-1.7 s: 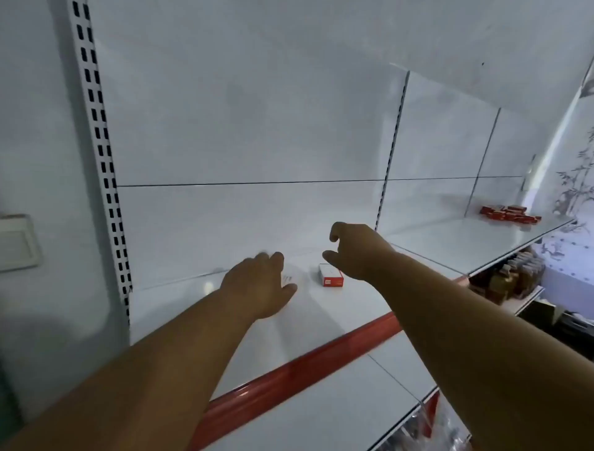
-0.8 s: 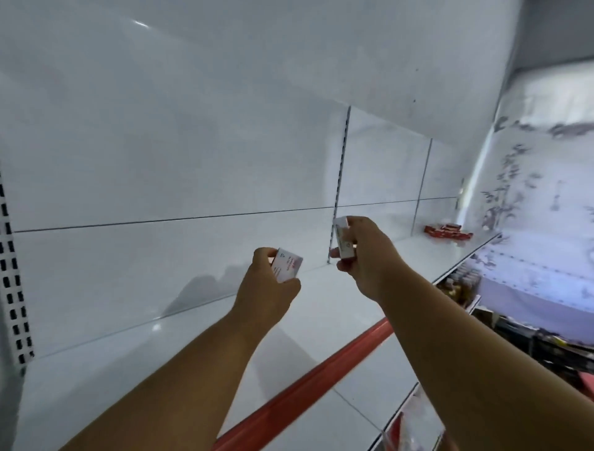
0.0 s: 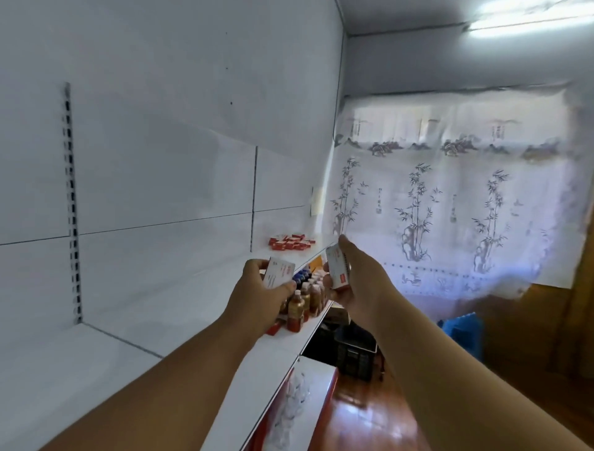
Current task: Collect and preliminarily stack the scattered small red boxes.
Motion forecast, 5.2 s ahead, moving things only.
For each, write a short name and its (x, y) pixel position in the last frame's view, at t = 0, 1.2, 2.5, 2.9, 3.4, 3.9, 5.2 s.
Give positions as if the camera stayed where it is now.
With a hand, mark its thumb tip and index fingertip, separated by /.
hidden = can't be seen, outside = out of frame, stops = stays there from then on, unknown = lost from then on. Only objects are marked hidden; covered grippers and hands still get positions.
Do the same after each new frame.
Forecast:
white-topped small red box: (278, 272) (325, 231) hidden hidden hidden hidden hidden
white-topped small red box: (337, 266) (342, 225) hidden hidden hidden hidden hidden
small red staple box: hidden hidden hidden hidden hidden (295, 233) (298, 214)
small red staple box: hidden hidden hidden hidden (301, 224) (299, 232) (309, 214)
left hand: (294, 279)/(272, 260) (331, 233)/(324, 226) (298, 226)/(295, 226) (295, 230)/(292, 227) (298, 224)/(293, 224) (300, 232)/(293, 230) (297, 208)/(298, 212)
right hand: (336, 239)/(324, 255) (336, 221)/(337, 225) (303, 228)/(304, 229) (298, 229)/(293, 229) (301, 229)/(294, 217) (301, 235)/(292, 230) (308, 216)/(308, 214)

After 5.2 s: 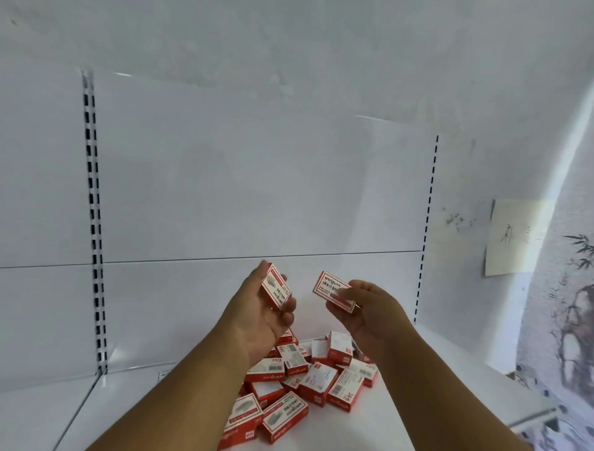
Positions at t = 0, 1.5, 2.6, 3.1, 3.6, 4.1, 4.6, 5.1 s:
white-topped small red box: hidden (335, 348) (344, 341) (336, 308) (329, 298) (165, 336) (101, 384) hidden
white-topped small red box: hidden (358, 346) hidden (373, 312) (360, 284) (218, 315) (134, 353) (140, 374)
small red staple box: (276, 286) (402, 335) stops
small red staple box: (335, 291) (419, 330) stops
left hand: (266, 265)/(290, 280) (408, 316)/(393, 311) (363, 344)/(342, 335) (343, 314)/(329, 295) (331, 297)/(322, 286) (159, 341)/(155, 325) (85, 381)/(86, 376) (112, 363)/(124, 349)
right hand: (336, 298)/(345, 289) (424, 324)/(431, 322) (361, 355)/(359, 348) (387, 314)/(378, 321) (362, 281)/(355, 285) (220, 314)/(221, 290) (146, 343)/(143, 340) (162, 341)/(169, 336)

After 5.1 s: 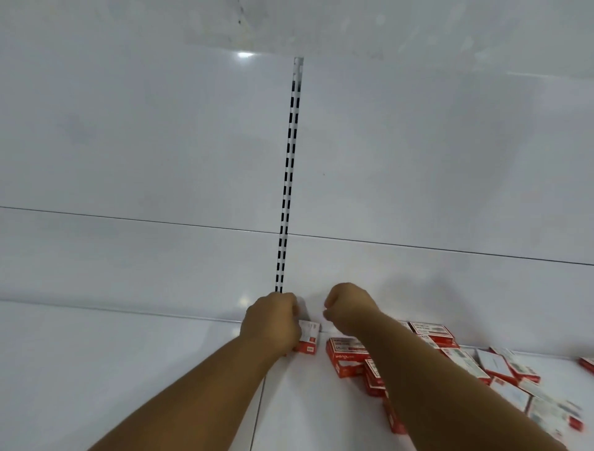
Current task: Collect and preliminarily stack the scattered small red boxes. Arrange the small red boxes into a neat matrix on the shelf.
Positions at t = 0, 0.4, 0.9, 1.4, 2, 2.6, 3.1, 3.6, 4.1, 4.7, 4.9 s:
small red staple box: (347, 348) (359, 348) (352, 338) (379, 295) outside outside stops
small red staple box: (384, 340) (384, 341) (396, 337) (435, 286) outside outside outside outside stops
small red staple box: hidden hidden hidden hidden hidden hidden hidden (456, 370) (451, 345) (438, 310) (435, 313)
small red staple box: hidden hidden hidden hidden hidden hidden hidden (483, 366) (469, 359) (468, 339) (468, 332)
left hand: (293, 321)/(299, 311) (356, 346)/(356, 330) (349, 335)/(356, 327) (376, 291)/(379, 277) outside outside outside (459, 369)/(442, 340) (441, 326)/(432, 343) (421, 311)/(431, 310) (419, 317)/(425, 312)
right hand: (326, 312)/(330, 309) (393, 329)/(373, 324) (394, 331)/(401, 326) (436, 294)/(428, 279) outside outside outside (486, 358)/(470, 339) (466, 365)/(450, 347) (451, 345)/(450, 337) (486, 327)/(478, 311)

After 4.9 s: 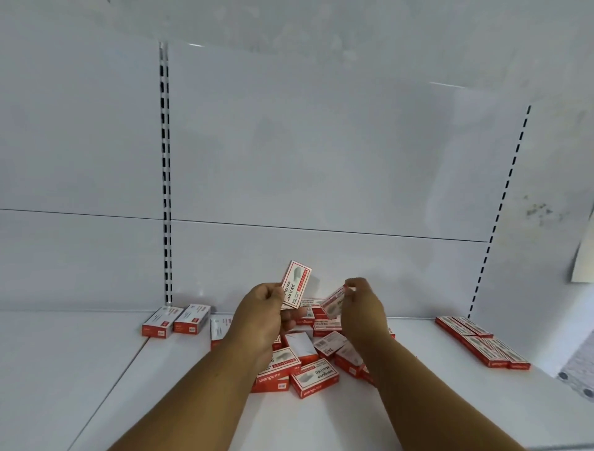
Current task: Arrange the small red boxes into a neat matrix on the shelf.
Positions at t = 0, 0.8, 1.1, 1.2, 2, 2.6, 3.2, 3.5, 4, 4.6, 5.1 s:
small red staple box: (295, 285) (422, 317) (469, 312) (476, 313) (457, 322) stops
small red staple box: (335, 301) (459, 325) (506, 315) (505, 315) (477, 324) stops
white-topped small red box: (350, 358) (350, 358) (350, 358) (350, 358) (350, 358) (350, 358) (356, 357) (354, 338) (331, 298) (246, 306) (150, 339)
white-topped small red box: (360, 328) (360, 328) (360, 328) (360, 328) (360, 328) (360, 328) (363, 320) (389, 293) (376, 311) (286, 310) (172, 341)
left hand: (278, 289)/(287, 285) (431, 333)/(415, 299) (482, 340)/(467, 302) (491, 334)/(474, 303) (467, 326)/(439, 296) (357, 339)/(350, 315) (373, 375)/(360, 338) (364, 361)/(363, 316) (339, 296)/(329, 280) (244, 308)/(239, 292) (152, 329)/(136, 323)
right hand: (347, 295)/(344, 282) (458, 339)/(443, 310) (496, 324)/(497, 307) (496, 325)/(496, 308) (478, 316)/(462, 296) (378, 327)/(366, 312) (354, 329)/(358, 302) (404, 283)/(376, 293) (384, 288)/(372, 307) (289, 304)/(282, 295) (184, 322)/(183, 321)

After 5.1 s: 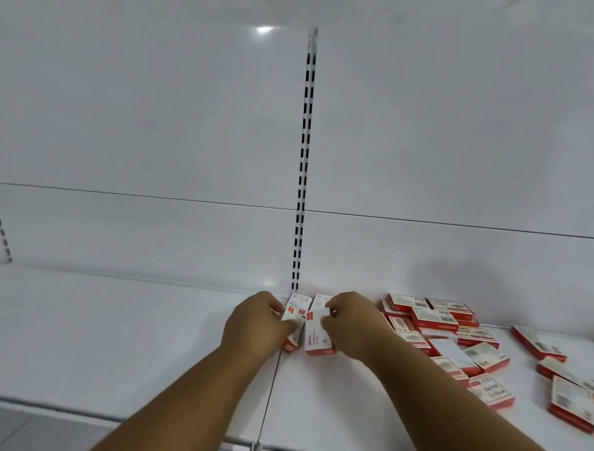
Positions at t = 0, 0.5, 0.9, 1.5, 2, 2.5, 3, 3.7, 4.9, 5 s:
small red staple box: (406, 342) (406, 342) (406, 342) (403, 325) (403, 297) outside outside outside stops
small red staple box: (425, 372) (425, 372) (425, 372) (449, 339) (479, 331) outside outside hidden hidden hidden
small red staple box: (572, 403) (572, 403) (572, 403) (572, 403) (572, 403) (572, 403) (572, 403) (572, 403) outside outside
small red staple box: (564, 374) (564, 374) (564, 374) (564, 374) (564, 374) (564, 374) (564, 374) (564, 374) outside outside
left hand: (299, 317)/(284, 309) (307, 318)/(300, 308) (373, 340)/(378, 316) (394, 329)/(402, 301) (403, 309)/(396, 296) outside outside outside outside outside
right hand: (329, 314)/(324, 312) (342, 309)/(346, 304) (397, 343)/(409, 327) (446, 317)/(448, 311) (479, 330)/(473, 328) outside outside outside outside outside

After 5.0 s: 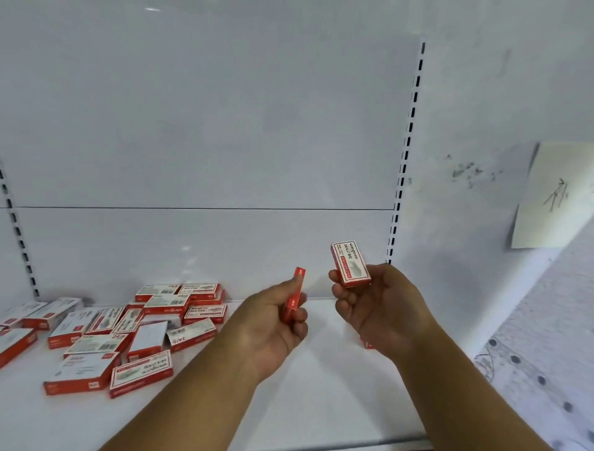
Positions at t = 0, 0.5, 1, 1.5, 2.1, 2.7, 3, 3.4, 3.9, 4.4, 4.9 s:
small red staple box: (294, 294) (350, 270) (360, 294) (358, 293) (355, 292) (355, 292) (355, 292) (355, 292) (355, 292) hidden hidden
small red staple box: (350, 263) (400, 268) (378, 293) (377, 292) (376, 291) (376, 291) (376, 291) (376, 291) (376, 291) (376, 291) hidden
small red staple box: (205, 313) (205, 313) (205, 313) (205, 313) (215, 312) (224, 311) (234, 310) (250, 289) (248, 286) (275, 287) (379, 306)
small red staple box: (267, 308) (267, 308) (267, 308) (266, 308) (266, 309) (261, 297) (265, 294) (288, 278) (292, 281) (308, 277) (405, 311)
left hand: (306, 281)/(307, 288) (346, 268)/(350, 266) (355, 285)/(352, 286) (277, 305)/(281, 285) (229, 316)/(231, 287) (220, 313)/(222, 298) (230, 309)/(224, 296) (269, 289)/(256, 271) (249, 278)/(256, 268) (277, 292)/(270, 261) (378, 302)/(371, 288)
right hand: (361, 269)/(332, 262) (407, 269)/(397, 276) (376, 285)/(389, 288) (312, 288)/(309, 278) (259, 322)/(268, 293) (264, 303)/(263, 283) (270, 305)/(265, 280) (286, 266)/(288, 269) (294, 260)/(283, 271) (311, 277)/(308, 259) (410, 300)/(407, 308)

